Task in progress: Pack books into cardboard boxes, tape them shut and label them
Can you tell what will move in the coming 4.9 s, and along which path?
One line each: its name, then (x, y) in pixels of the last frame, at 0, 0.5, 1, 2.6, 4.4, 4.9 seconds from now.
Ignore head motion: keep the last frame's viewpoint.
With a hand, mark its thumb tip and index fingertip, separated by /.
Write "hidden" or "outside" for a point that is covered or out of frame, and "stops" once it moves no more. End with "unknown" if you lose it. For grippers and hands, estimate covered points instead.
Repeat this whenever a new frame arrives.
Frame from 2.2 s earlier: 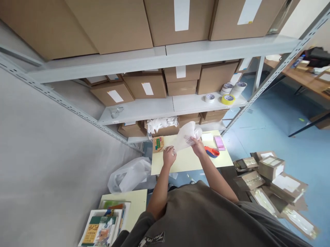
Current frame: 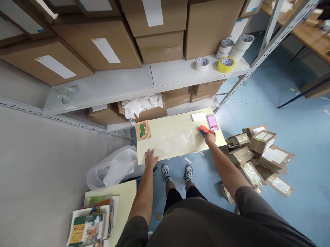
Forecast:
small orange and green book: (143, 130) (143, 130) (143, 130) (150, 147) (148, 138) (160, 140)
left hand: (159, 157)/(154, 149) (161, 153)/(156, 146) (160, 153)/(152, 144) (148, 157)/(146, 154) (154, 149)/(155, 145) (164, 154)/(167, 146)
right hand: (203, 133)/(204, 134) (192, 138)/(193, 133) (183, 145)/(184, 134) (159, 149)/(160, 146) (150, 143)/(153, 144) (169, 142)/(169, 139)

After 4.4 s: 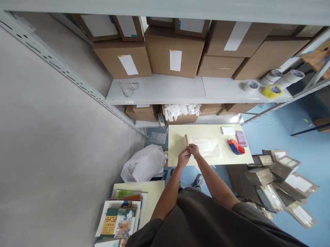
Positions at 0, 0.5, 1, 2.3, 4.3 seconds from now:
translucent white wrapping sheet: (204, 148) (203, 147) (201, 147) (196, 145) (173, 134)
small orange and green book: (187, 141) (192, 145) (189, 145) (194, 145) (173, 134)
left hand: (190, 153)/(190, 149) (194, 159)/(196, 152) (187, 149)/(184, 148) (194, 150)/(190, 148) (171, 140)/(169, 135)
right hand: (186, 146)/(187, 147) (200, 148)/(199, 145) (195, 149)/(193, 146) (197, 150)/(196, 147) (178, 138)/(178, 134)

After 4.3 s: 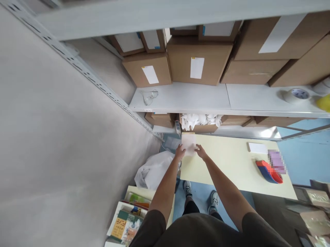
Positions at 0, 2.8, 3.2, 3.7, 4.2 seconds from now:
small cardboard box with white labels: hidden outside outside outside (206, 178)
right hand: (194, 148)/(194, 144) outside outside outside/(205, 242) (248, 205)/(237, 178)

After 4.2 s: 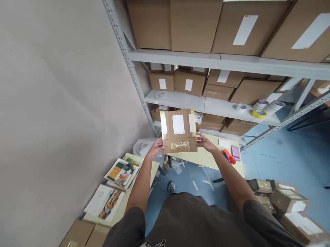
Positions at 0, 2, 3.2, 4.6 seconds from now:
small cardboard box with white labels: (178, 131) (201, 139) (198, 140) (197, 144)
left hand: (165, 147)/(163, 138) (194, 132)/(189, 125) (190, 138)/(189, 132) (193, 139)/(189, 135)
right hand: (197, 144)/(195, 134) (215, 145)/(213, 142) (208, 144)/(207, 140) (205, 145)/(208, 145)

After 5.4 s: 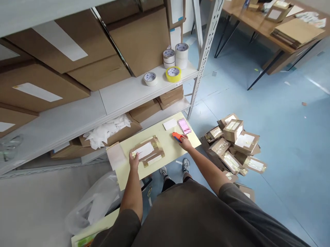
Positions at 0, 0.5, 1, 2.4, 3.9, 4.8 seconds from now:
red and blue tape dispenser: (178, 137) (180, 135) (142, 152) (140, 157) (148, 149) (170, 140)
small cardboard box with white labels: (147, 152) (149, 152) (148, 156) (133, 169) (147, 155) (151, 153)
left hand: (138, 152)/(131, 151) (139, 152)/(132, 151) (139, 152)/(135, 148) (121, 159)/(128, 158) (134, 154)/(136, 153) (146, 160)/(142, 147)
right hand: (179, 144)/(178, 139) (178, 141)/(180, 138) (144, 156)/(147, 152) (143, 162)/(146, 157) (147, 150)/(154, 146) (169, 141)/(175, 137)

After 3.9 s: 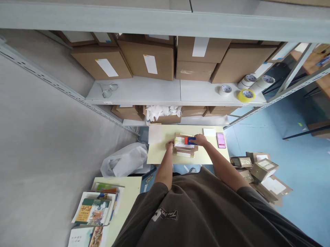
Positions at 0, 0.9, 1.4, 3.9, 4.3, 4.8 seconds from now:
red and blue tape dispenser: (190, 141) (211, 144) (201, 145) (216, 149) stops
small cardboard box with white labels: (184, 145) (187, 146) (187, 145) (189, 137) stops
left hand: (176, 139)/(174, 139) (180, 149)/(181, 136) (181, 149)/(181, 136) (179, 148)/(175, 138) (188, 145)/(188, 139) (185, 148)/(180, 136)
right hand: (189, 142)/(194, 141) (210, 144)/(215, 144) (201, 145)/(203, 142) (203, 150)/(204, 141) (190, 142)/(188, 140) (193, 148)/(194, 132)

